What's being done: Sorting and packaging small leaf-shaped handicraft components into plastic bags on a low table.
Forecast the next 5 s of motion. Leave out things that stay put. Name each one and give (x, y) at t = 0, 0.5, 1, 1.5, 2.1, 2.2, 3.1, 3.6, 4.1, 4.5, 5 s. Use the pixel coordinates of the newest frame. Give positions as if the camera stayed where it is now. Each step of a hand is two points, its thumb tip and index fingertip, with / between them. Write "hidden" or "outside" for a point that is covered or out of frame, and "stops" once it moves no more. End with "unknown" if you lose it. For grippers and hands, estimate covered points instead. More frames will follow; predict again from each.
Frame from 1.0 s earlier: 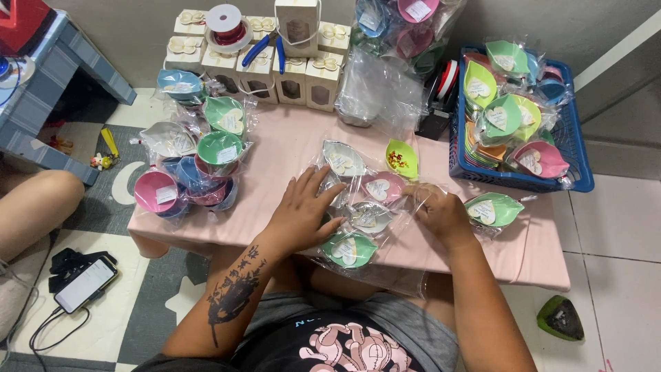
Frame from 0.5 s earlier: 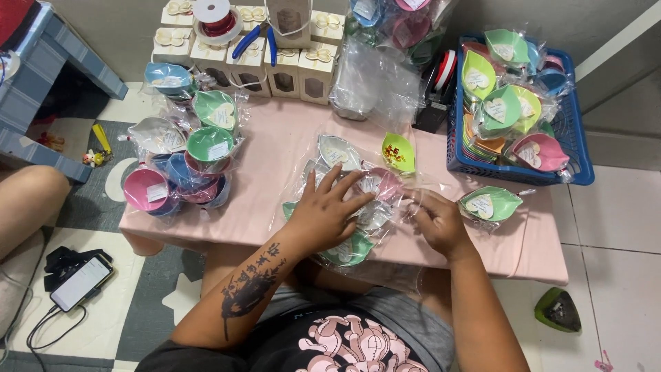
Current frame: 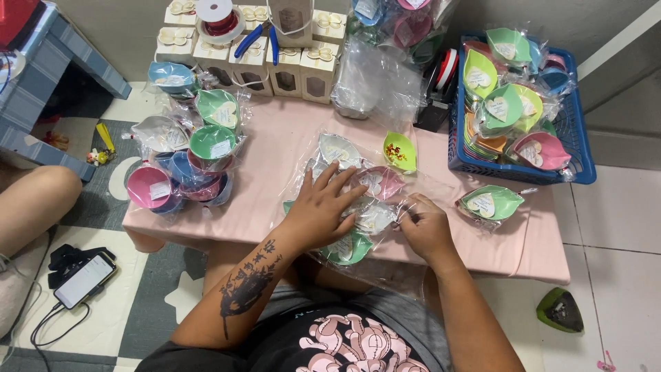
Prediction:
left hand: (354, 217)/(367, 189) (345, 205)/(351, 176) (345, 210)/(360, 191) (353, 203)/(361, 172) (353, 236)/(357, 196) (352, 248)/(359, 208) (341, 227)/(341, 191) (339, 200)/(344, 170) (342, 199)/(347, 169) (340, 199)/(347, 169) (340, 201)/(347, 175)
right hand: (397, 210)/(389, 205) (411, 204)/(404, 185) (397, 199)/(402, 187) (400, 204)/(393, 188) (388, 219)/(384, 209) (388, 217)/(385, 210) (379, 248)/(374, 236) (398, 198)/(400, 178) (389, 195)/(390, 183) (392, 190)/(389, 179) (390, 182)/(384, 173)

